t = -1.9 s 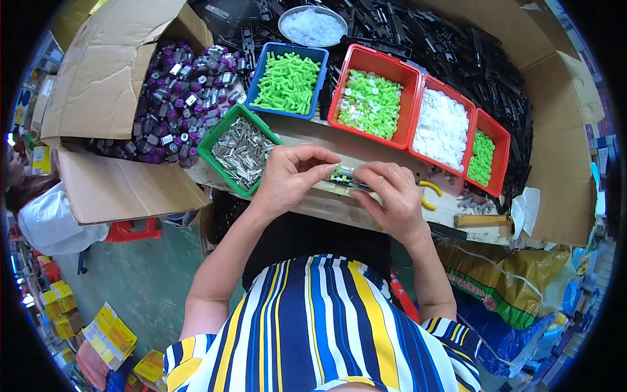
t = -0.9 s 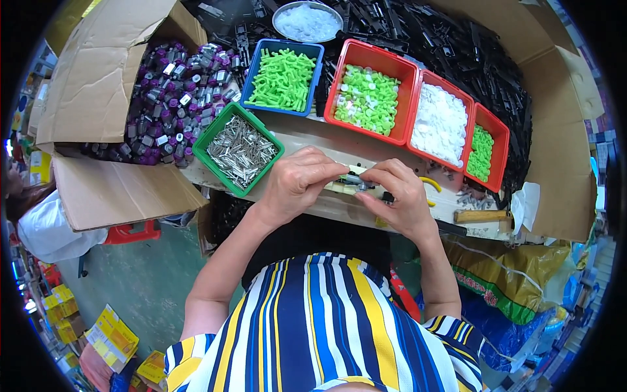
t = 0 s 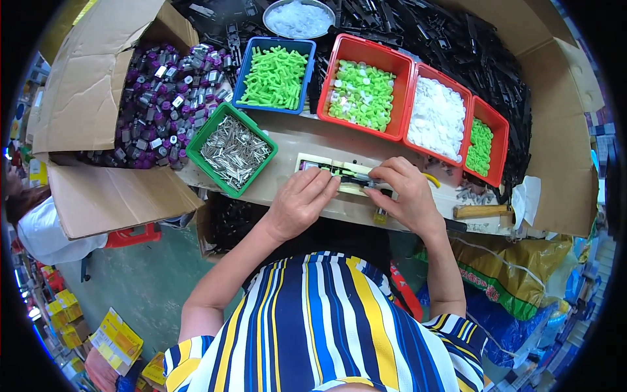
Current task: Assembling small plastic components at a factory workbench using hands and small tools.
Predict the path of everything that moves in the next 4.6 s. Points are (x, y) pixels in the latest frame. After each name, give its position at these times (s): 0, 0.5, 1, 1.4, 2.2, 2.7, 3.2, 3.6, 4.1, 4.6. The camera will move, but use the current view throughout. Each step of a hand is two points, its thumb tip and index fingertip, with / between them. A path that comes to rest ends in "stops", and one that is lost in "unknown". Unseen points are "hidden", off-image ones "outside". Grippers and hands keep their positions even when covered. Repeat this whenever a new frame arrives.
black plastic cover shell: hidden hidden hidden hidden hidden hidden hidden hidden (479, 62) (340, 156)
left hand: (330, 195)/(336, 180) (334, 195)/(341, 180) (326, 194)/(335, 181) (328, 194)/(336, 181) (326, 194)/(335, 180) (322, 197)/(335, 179) (325, 195)/(332, 182) (314, 198)/(329, 188) (321, 189)/(329, 176) (324, 170)/(339, 160)
right hand: (372, 192)/(376, 176) (367, 193)/(371, 176) (364, 192)/(369, 174) (367, 191)/(369, 175) (373, 188)/(370, 175) (371, 190)/(368, 178) (399, 154)/(399, 138) (434, 44)/(440, 35) (464, 54)/(467, 51) (340, 215)/(325, 199)

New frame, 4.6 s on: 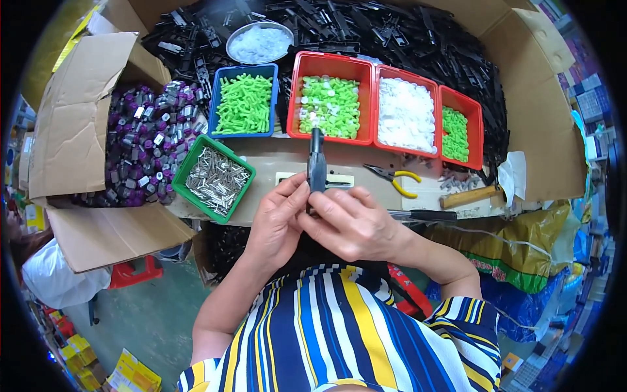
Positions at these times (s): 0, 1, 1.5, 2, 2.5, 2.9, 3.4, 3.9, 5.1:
small mallet with yellow and black head: (416, 215) (416, 215) (416, 215) (416, 215) (396, 225) (369, 206) (367, 205) (337, 192) (353, 191)
black plastic cover shell: (316, 169) (315, 186) (313, 185) (326, 187) (327, 185) (325, 184) (314, 182) (310, 180) (318, 183)
left hand: (304, 184)/(317, 173) (276, 206)/(265, 183) (287, 208)/(283, 189) (315, 202)/(319, 185) (319, 199)/(319, 182) (319, 198)/(318, 181) (326, 213)/(325, 191) (329, 212)/(329, 191) (307, 202)/(309, 186)
right hand: (325, 224)/(308, 211) (337, 198)/(335, 179) (333, 196)/(331, 178) (385, 206)/(389, 188) (407, 233)/(411, 225) (379, 214)/(391, 209) (380, 214)/(393, 208) (363, 196)/(374, 190) (369, 200)/(384, 195)

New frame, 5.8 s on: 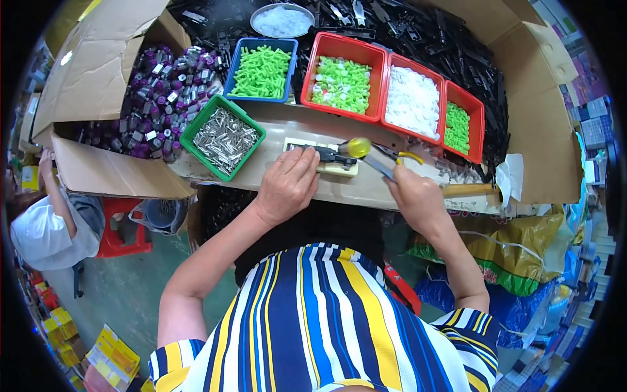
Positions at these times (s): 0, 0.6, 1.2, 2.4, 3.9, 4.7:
small mallet with yellow and black head: (380, 168) (393, 168) (395, 179) stops
yellow-handled pliers: (400, 157) (400, 157) (400, 157) (382, 177) (402, 161) (405, 163)
black plastic shell with green inner parts: (326, 158) (326, 158) (326, 158) (338, 170) (223, 238) hidden
black plastic cover shell: (326, 155) (330, 155) (333, 155) (337, 168) (223, 236) hidden
left hand: (314, 176)/(315, 155) (320, 174)/(321, 154) (324, 163)/(328, 147) (355, 180)/(352, 160) (234, 242)/(230, 236) (228, 45)/(220, 41)
right hand: (384, 182)/(399, 181) (386, 180)/(399, 181) (401, 190)/(412, 181) (394, 187)/(390, 174) (409, 175)/(408, 163) (418, 187)/(422, 172)

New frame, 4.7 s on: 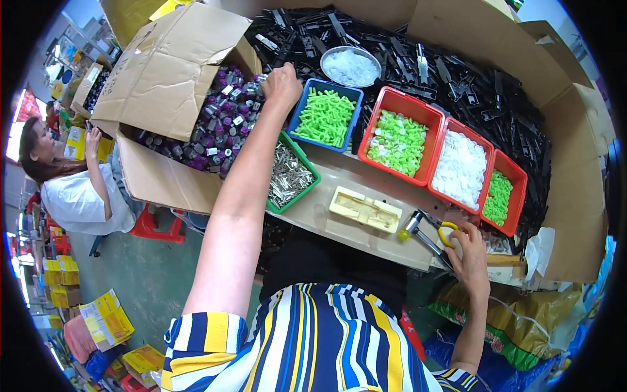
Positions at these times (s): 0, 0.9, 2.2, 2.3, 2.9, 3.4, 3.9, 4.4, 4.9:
long black plastic shell: hidden (352, 200) (364, 207) stops
small silver motor with purple cap: hidden hidden hidden hidden (281, 101) (285, 106) (347, 195) stops
left hand: (296, 80)/(289, 73) (364, 220)/(364, 197) (342, 225)/(346, 198) (315, 198)/(313, 179) (297, 185)/(293, 174) (284, 182)/(278, 167) (339, 190)/(343, 180) (329, 212)/(330, 196) (340, 217)/(346, 200)
right hand: (449, 250)/(456, 237) (376, 222)/(378, 204) (368, 172)/(367, 160) (365, 169)/(365, 159) (280, 110)/(285, 103) (288, 115)/(283, 98) (354, 206)/(358, 188) (355, 207)/(358, 196) (354, 207)/(358, 197)

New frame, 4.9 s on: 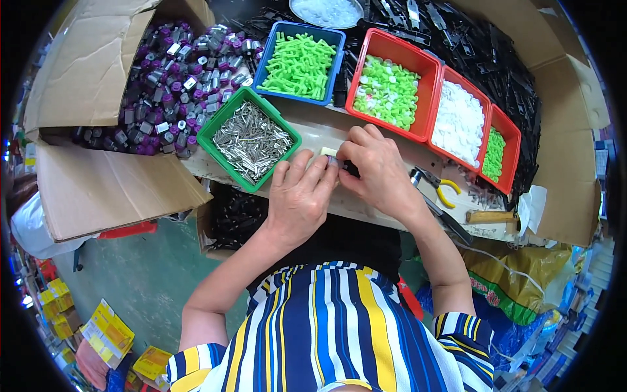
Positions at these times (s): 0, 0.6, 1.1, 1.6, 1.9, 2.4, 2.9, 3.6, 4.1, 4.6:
left hand: (328, 184)/(334, 163) (322, 193)/(330, 170) (320, 196)/(331, 171) (324, 194)/(334, 164) (324, 194)/(334, 164) (322, 199)/(333, 170) (323, 197)/(334, 167) (323, 191)/(335, 163) (326, 193)/(336, 160) (273, 149)/(273, 138)
right hand: (345, 170)/(348, 158) (343, 170)/(348, 160) (348, 172)/(353, 158) (347, 173)/(348, 162) (348, 174)/(349, 164) (351, 172)/(351, 157) (349, 173)/(350, 158) (355, 178)/(354, 161) (401, 108)/(398, 100) (398, 105)/(399, 100)

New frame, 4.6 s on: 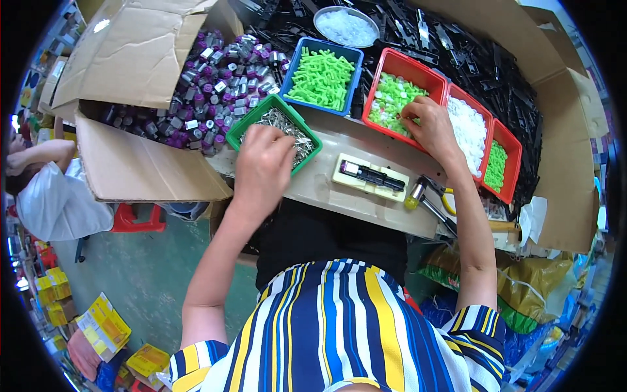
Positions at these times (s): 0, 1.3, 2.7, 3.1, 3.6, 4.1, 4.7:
small green plastic gear: hidden (356, 159) (370, 180) (369, 199) (376, 203) (365, 179) (359, 176)
thin metal pin: hidden (350, 163) (369, 184) (374, 194) hidden hidden hidden
left hand: (294, 153)/(294, 143) (353, 169)/(346, 155) (369, 191)/(373, 169) (369, 200)/(375, 191) (371, 194)/(382, 208) (346, 193)/(351, 179) (348, 197)/(361, 182)
right hand: (407, 119)/(407, 115) (366, 167)/(366, 158) (378, 187)/(381, 178) (390, 190)/(384, 178) (387, 207)/(384, 197) (372, 182)/(372, 175) (373, 178)/(374, 172)

